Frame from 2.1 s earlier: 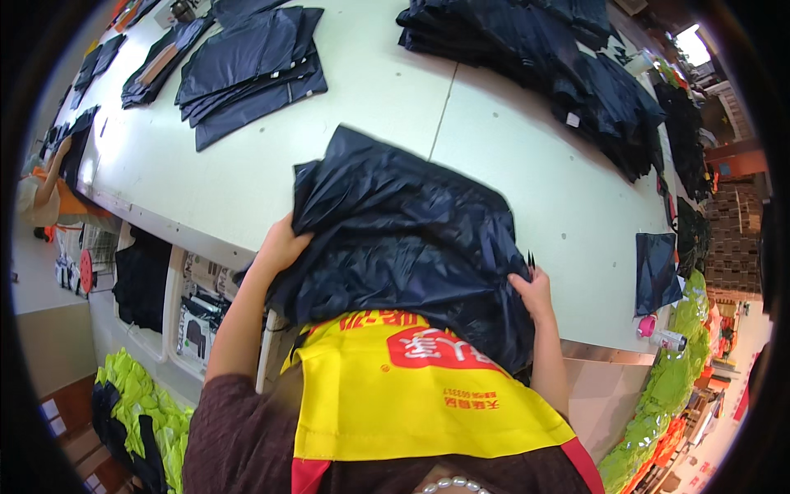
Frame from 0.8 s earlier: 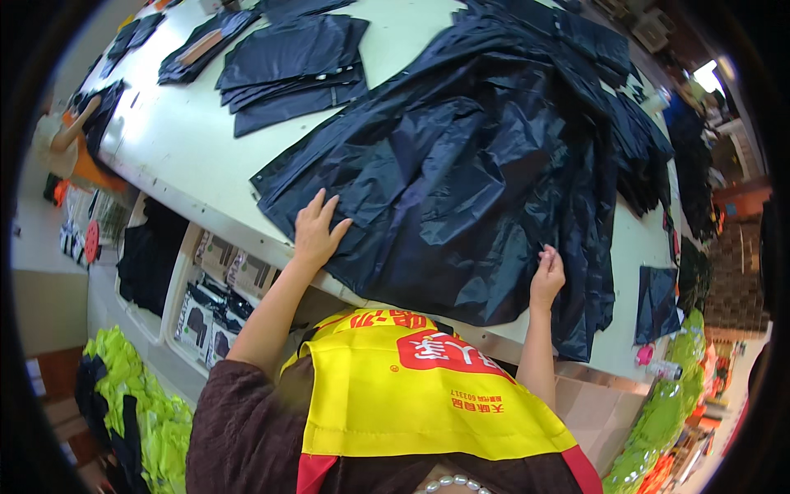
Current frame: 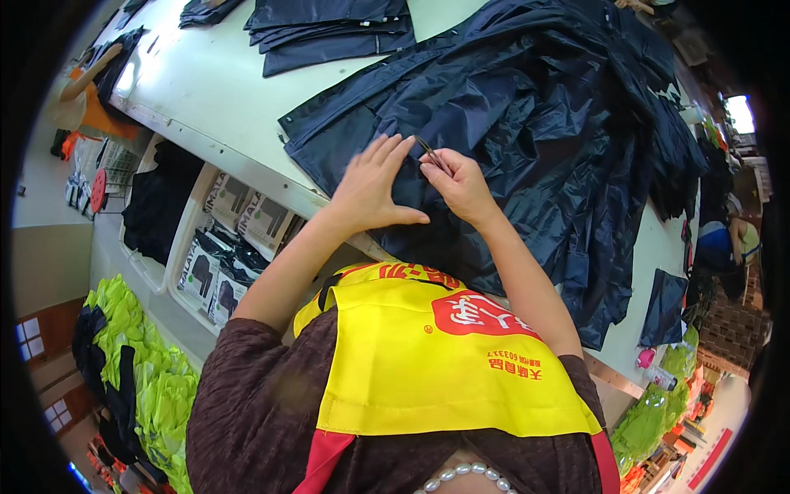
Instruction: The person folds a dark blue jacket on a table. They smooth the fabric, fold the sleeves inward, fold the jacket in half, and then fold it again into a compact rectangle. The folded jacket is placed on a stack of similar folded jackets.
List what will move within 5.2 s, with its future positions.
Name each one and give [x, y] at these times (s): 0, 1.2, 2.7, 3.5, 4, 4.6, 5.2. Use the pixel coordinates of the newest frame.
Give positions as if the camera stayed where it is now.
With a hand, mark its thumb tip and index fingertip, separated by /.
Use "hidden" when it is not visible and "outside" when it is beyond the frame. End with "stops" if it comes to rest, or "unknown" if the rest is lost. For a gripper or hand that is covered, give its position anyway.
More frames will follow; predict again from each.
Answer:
dark blue jacket: [506, 142] [507, 154] [510, 169] [508, 160] [500, 154] [490, 145] [523, 163]
pink thread snips: [433, 157] [501, 196] [501, 238] [515, 200] [492, 221] hidden hidden
left hand: [417, 206]/[409, 139] [436, 181]/[450, 198] [462, 205]/[473, 224] [468, 225]/[476, 232] [438, 195]/[438, 184] [470, 223]/[455, 218] [349, 222]/[357, 203]
right hand: [422, 170]/[419, 166] [482, 202]/[478, 206] [503, 249]/[513, 230] [500, 211]/[493, 208] [460, 247]/[473, 229] [525, 198]/[525, 197] [448, 295]/[458, 275]

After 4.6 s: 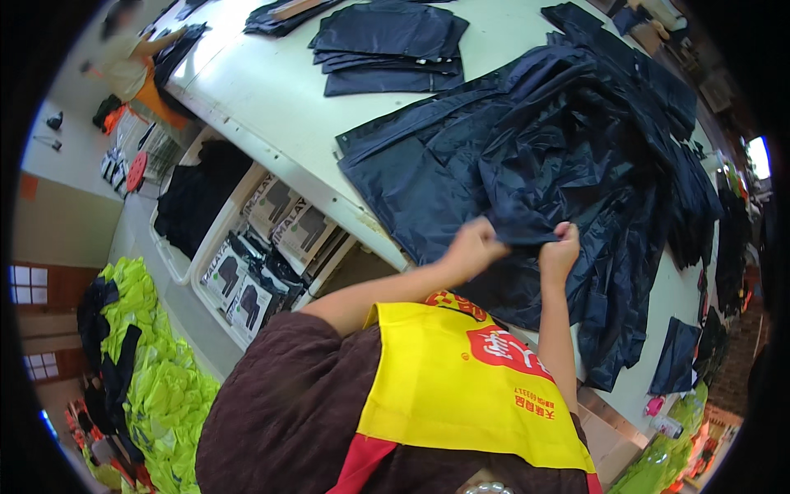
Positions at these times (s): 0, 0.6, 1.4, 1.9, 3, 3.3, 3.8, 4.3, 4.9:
dark blue jacket: [525, 185] [552, 202] [534, 201] [596, 231] [561, 214] stops
pink thread snips: hidden hidden [631, 371] [564, 314] [606, 283] [601, 289] [592, 300] stops
left hand: [502, 254]/[489, 248] [391, 240]/[401, 223] [363, 153]/[359, 151] [462, 258]/[465, 249] [557, 267]/[553, 269] [553, 262]/[550, 274] [560, 290]/[555, 292] [562, 275]/[559, 288] [557, 276]/[553, 289]
right hand: [552, 237]/[552, 235] [476, 318]/[486, 300] [627, 360]/[619, 365] [567, 313]/[584, 298] [592, 286]/[577, 281] [570, 304]/[578, 293] [568, 305]/[570, 307] [582, 319]/[585, 315] [596, 305]/[591, 305]

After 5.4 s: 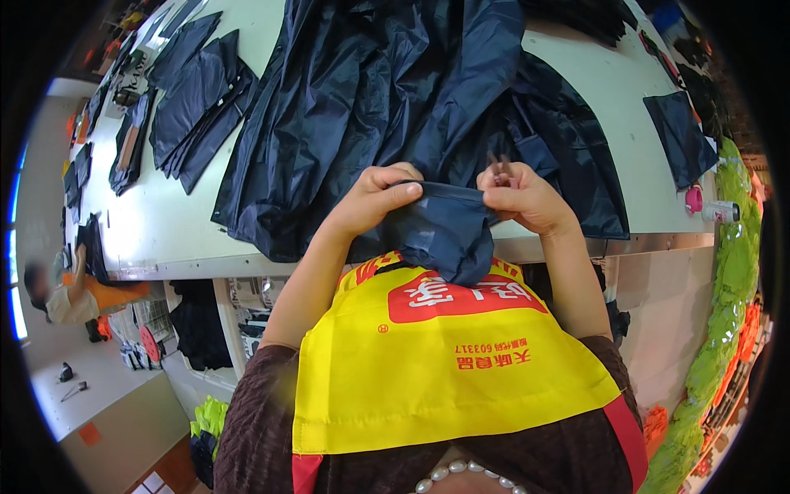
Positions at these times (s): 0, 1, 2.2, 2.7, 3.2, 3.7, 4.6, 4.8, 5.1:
dark blue jacket: [389, 117] [396, 110] [387, 126] [404, 114] [418, 105] [427, 90] [421, 94] [424, 113] [420, 152]
pink thread snips: [499, 168] [508, 152] [469, 198] [484, 169] [496, 146] [530, 159] [631, 170] stops
left hand: [417, 191]/[421, 193] [463, 205]/[467, 188] [448, 185]/[451, 183] [423, 258]/[425, 224] [479, 227]/[466, 217] [443, 220]/[441, 212] [506, 165]/[502, 157] [458, 184]/[461, 174] [383, 225]/[382, 213]
right hand: [479, 194]/[472, 196] [493, 168]/[480, 188] [481, 210]/[499, 197] [467, 259]/[474, 234] [499, 151]/[510, 156] [530, 179]/[539, 174] [509, 180]/[510, 168] [554, 186]/[561, 173] [574, 199]/[581, 171]

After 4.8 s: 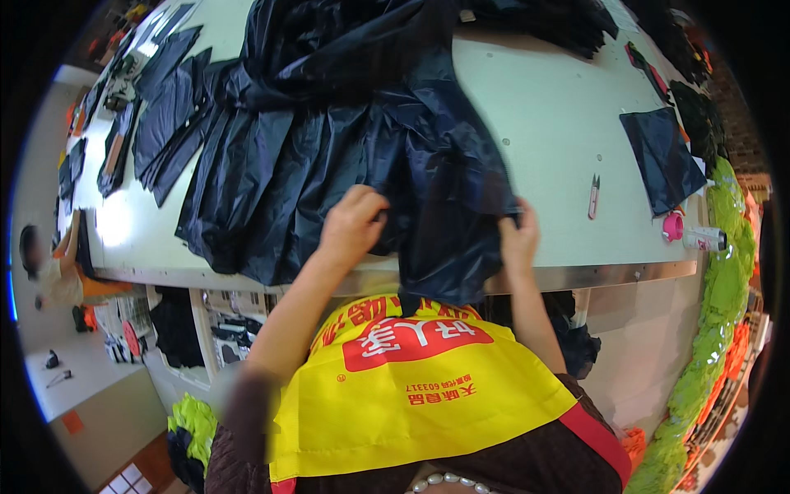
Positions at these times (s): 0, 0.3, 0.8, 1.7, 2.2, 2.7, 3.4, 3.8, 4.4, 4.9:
dark blue jacket: [352, 142] [346, 183] [311, 172] [198, 262] [179, 390] [143, 314] [328, 129] [314, 137] [293, 188] [297, 190]
left hand: [378, 215]/[379, 206] [312, 252]/[310, 241] [269, 298]/[270, 288] [200, 338]/[189, 327] [117, 420]/[114, 417] [71, 278]/[69, 266] [280, 211]/[257, 195] [242, 237]/[240, 225] [186, 273]/[182, 263] [199, 290]/[192, 277]
right hand: [497, 214]/[509, 200] [517, 230]/[526, 200] [406, 193]/[407, 189] [259, 186]/[263, 177] [271, 398]/[296, 378] [439, 283]/[445, 191] [506, 174]/[513, 187] [548, 102]/[545, 102] [416, 255]/[410, 236] [351, 233]/[351, 203]

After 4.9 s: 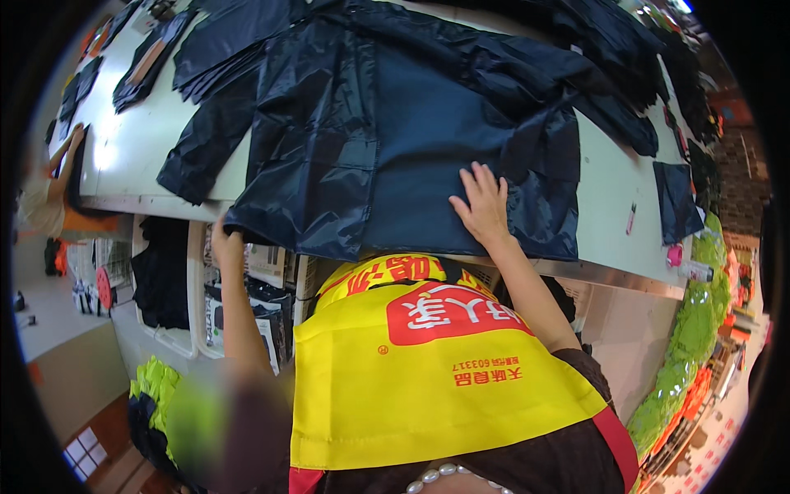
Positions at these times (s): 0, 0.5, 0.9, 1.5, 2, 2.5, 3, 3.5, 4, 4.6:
dark blue jacket: [413, 142] [432, 139] [460, 145] [438, 131] [417, 136] [421, 126] [408, 122] [405, 123] [397, 120] [393, 122]
left hand: [236, 227]/[229, 211] [413, 135]/[412, 131] [501, 71]/[491, 76] [529, 99]/[529, 97] [474, 186]/[473, 179] [479, 193]/[482, 185] [487, 161]/[478, 172] [462, 157]/[456, 171] [467, 186]/[466, 193] [482, 175]/[475, 176]
right hand: [460, 200]/[471, 171] [559, 207]/[557, 190] [607, 253]/[609, 249] [506, 174]/[503, 176] [487, 189]/[498, 164] [490, 185]/[491, 178] [489, 184]/[494, 186] [465, 207]/[470, 207] [469, 208]/[472, 210] [491, 186]/[482, 184]

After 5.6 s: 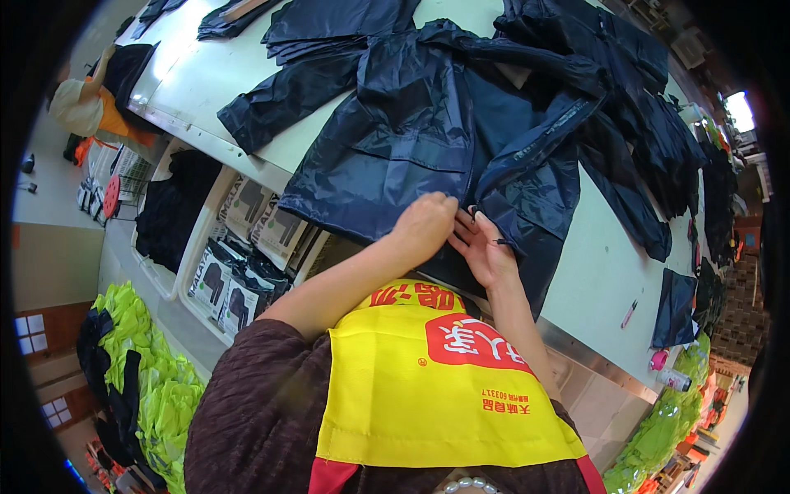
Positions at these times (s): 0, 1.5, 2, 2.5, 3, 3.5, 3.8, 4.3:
dark blue jacket: [451, 154] [478, 179] [484, 179] [486, 177] [472, 170] [457, 139] [459, 165] [479, 181]
left hand: [450, 218]/[451, 205] [498, 227]/[500, 234] [492, 238]/[496, 245] [480, 233]/[484, 236] [414, 226]/[380, 224] [324, 169]/[314, 161] [351, 141]/[343, 128] [372, 146]/[373, 141]
right hand: [478, 213]/[469, 212] [504, 244]/[507, 242] [500, 259]/[491, 264] [494, 245]/[499, 242] [599, 208]/[607, 191] [650, 225]/[649, 219] [569, 384]/[565, 381] [553, 217]/[575, 214]

